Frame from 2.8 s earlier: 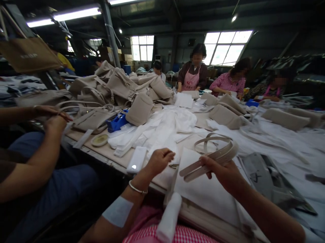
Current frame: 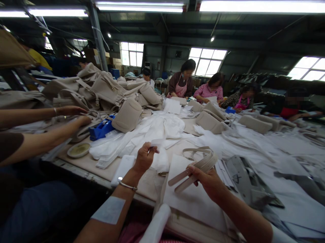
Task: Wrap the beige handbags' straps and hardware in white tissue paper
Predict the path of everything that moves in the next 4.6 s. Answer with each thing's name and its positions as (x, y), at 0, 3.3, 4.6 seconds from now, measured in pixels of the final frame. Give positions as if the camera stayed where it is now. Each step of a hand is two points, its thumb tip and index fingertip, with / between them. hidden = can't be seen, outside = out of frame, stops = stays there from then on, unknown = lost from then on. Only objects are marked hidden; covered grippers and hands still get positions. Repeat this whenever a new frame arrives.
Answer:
beige handbag straps: (201, 164) (208, 162) (208, 167)
white tissue paper sleeve: (156, 146) (147, 195) (179, 175)
left hand: (156, 147)/(156, 150) (111, 140)/(112, 141) (191, 175)/(188, 164)
right hand: (190, 166)/(188, 172) (199, 163)/(194, 169) (195, 174)/(190, 177)

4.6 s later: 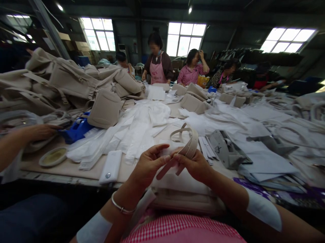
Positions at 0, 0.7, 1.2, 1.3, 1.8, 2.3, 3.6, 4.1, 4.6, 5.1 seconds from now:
beige handbag straps: (187, 146) (187, 147) (202, 130) (201, 130) (197, 132) (188, 139) (186, 137) (193, 150) (191, 134) (180, 142)
white tissue paper sleeve: (160, 161) (159, 169) (161, 167) (161, 167) (159, 166) (165, 161) (141, 177) (144, 182) (147, 182) (148, 183)
left hand: (171, 158)/(168, 149) (172, 158)/(175, 155) (164, 156)/(161, 158) (166, 156)/(162, 159) (167, 157)/(168, 157) (170, 156)/(172, 157) (148, 144)/(154, 134) (161, 151)/(162, 153) (167, 156)/(166, 158) (168, 153)/(171, 156)
right hand: (174, 156)/(171, 159) (175, 158)/(173, 160) (196, 130)/(194, 136) (192, 131)/(190, 137) (185, 137)/(184, 140) (173, 152)/(172, 156) (174, 144)/(177, 147) (186, 133)/(178, 144) (198, 126)/(189, 127) (175, 145)/(165, 142)

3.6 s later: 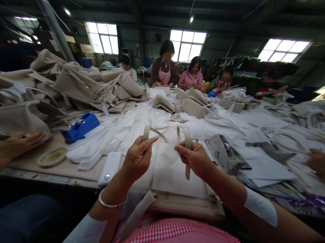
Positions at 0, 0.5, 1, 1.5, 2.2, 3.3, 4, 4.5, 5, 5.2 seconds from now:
beige handbag straps: (187, 140) (194, 153) (192, 137) (182, 145) (171, 145) (171, 146) (175, 145) (175, 145) (173, 146) (174, 148)
white tissue paper sleeve: (142, 179) (145, 183) (148, 184) (149, 184) (153, 186) (160, 168) (163, 167) (165, 165) stops
left hand: (150, 146)/(156, 136) (163, 153)/(163, 155) (168, 158)/(167, 161) (169, 156)/(172, 158) (167, 159)/(158, 143) (162, 156)/(165, 155) (163, 156)/(166, 156) (164, 156)/(166, 158) stops
right hand: (176, 147)/(178, 150) (188, 137)/(179, 146) (200, 130)/(191, 131) (177, 147)/(167, 144) (170, 133)/(167, 136) (173, 128)/(166, 133) (165, 149)/(158, 148) (167, 146)/(157, 153) (167, 148)/(160, 152) (176, 135)/(170, 140)

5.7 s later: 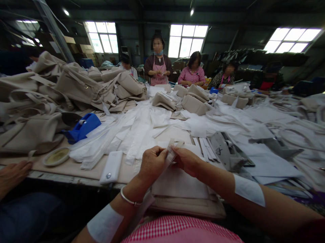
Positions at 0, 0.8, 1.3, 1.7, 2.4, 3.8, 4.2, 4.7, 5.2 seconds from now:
beige handbag straps: (170, 153) (167, 158) (167, 162) (166, 165) (169, 156) (174, 153) (169, 152) (162, 158) (150, 146)
white tissue paper sleeve: (167, 162) (155, 175) (154, 174) (153, 174) (157, 169) (162, 169) (159, 165) (155, 166) (143, 161)
left hand: (167, 151)/(168, 153) (168, 153)/(171, 145) (162, 151)/(162, 153) (164, 150)/(165, 152) (174, 145)/(175, 145) (175, 148)/(176, 147) (176, 145)/(172, 140) (149, 182)/(145, 176) (155, 149)/(151, 147)
right hand: (171, 145)/(168, 153) (179, 155)/(181, 159) (183, 160)/(181, 157) (186, 156)/(186, 157) (186, 151)/(186, 151) (182, 145)/(186, 148) (184, 149)/(183, 149) (186, 149)/(185, 150) (179, 139)/(179, 146)

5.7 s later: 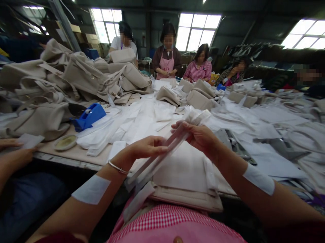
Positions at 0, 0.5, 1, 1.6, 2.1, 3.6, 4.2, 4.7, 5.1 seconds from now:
beige handbag straps: (170, 142) (169, 144) (170, 132) (176, 137) (178, 136) (168, 131) (173, 113) (163, 51) (183, 127)
white tissue paper sleeve: (160, 154) (175, 135) (182, 112) (185, 118) (187, 119) (177, 124) (181, 107) (168, 55) (190, 118)
left hand: (171, 149)/(173, 149) (178, 140)/(179, 144) (187, 111)/(186, 116) (181, 133)/(181, 141) (179, 135)/(176, 147) (174, 139)/(168, 146) (189, 109)/(177, 122) unknown
right hand: (182, 122)/(178, 123) (176, 123)/(173, 122) (164, 132)/(161, 131) (172, 123)/(168, 126) (176, 122)/(172, 125) (180, 133)/(177, 135) (180, 105)/(175, 102) (185, 119)/(185, 118) (200, 120)/(191, 125)

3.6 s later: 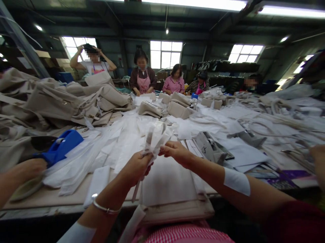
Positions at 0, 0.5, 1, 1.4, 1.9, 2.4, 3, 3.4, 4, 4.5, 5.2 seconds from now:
beige handbag straps: (150, 147) (148, 131) (129, 82) (161, 142) (186, 145) (170, 141) (163, 142) (169, 146) (166, 145) stops
white tissue paper sleeve: (156, 138) (154, 125) (135, 85) (166, 132) (174, 129) (170, 134) (164, 137) (169, 139) (167, 140) (169, 141) (166, 141)
left hand: (157, 154)/(152, 163) (159, 127)/(151, 140) (122, 41)/(112, 76) (172, 131)/(168, 138) (158, 139)/(152, 133) (172, 146)/(172, 147) (170, 153)/(170, 153) (174, 162)/(176, 160) (170, 159)/(166, 159) (171, 164)/(171, 167) (168, 162)/(165, 169)
right hand: (161, 147)/(159, 149) (155, 122)/(150, 120) (166, 131)/(165, 130) (177, 130)/(172, 137) (184, 143)/(182, 146) (186, 144)/(180, 159) (176, 154)/(177, 156) (174, 158)/(175, 163) (174, 161)/(169, 164) (175, 160)/(171, 164) (168, 165)/(172, 171)

